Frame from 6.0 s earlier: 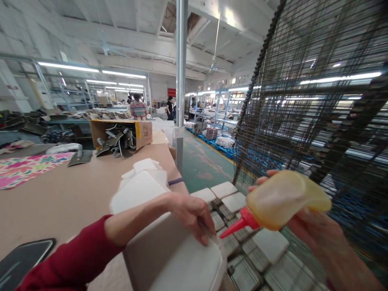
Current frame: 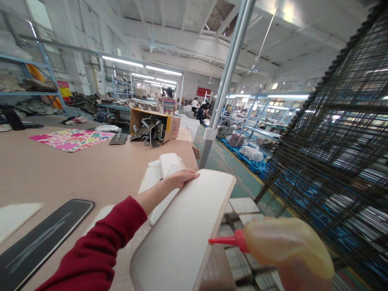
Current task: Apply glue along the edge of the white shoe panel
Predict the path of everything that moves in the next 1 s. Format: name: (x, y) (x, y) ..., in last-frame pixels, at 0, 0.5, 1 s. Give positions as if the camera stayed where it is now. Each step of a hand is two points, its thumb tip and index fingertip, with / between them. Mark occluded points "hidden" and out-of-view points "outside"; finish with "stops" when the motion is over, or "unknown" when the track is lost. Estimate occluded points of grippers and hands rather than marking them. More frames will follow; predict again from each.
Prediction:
left hand: (205, 176)/(198, 178) (200, 171)/(198, 173) (195, 170)/(196, 171)

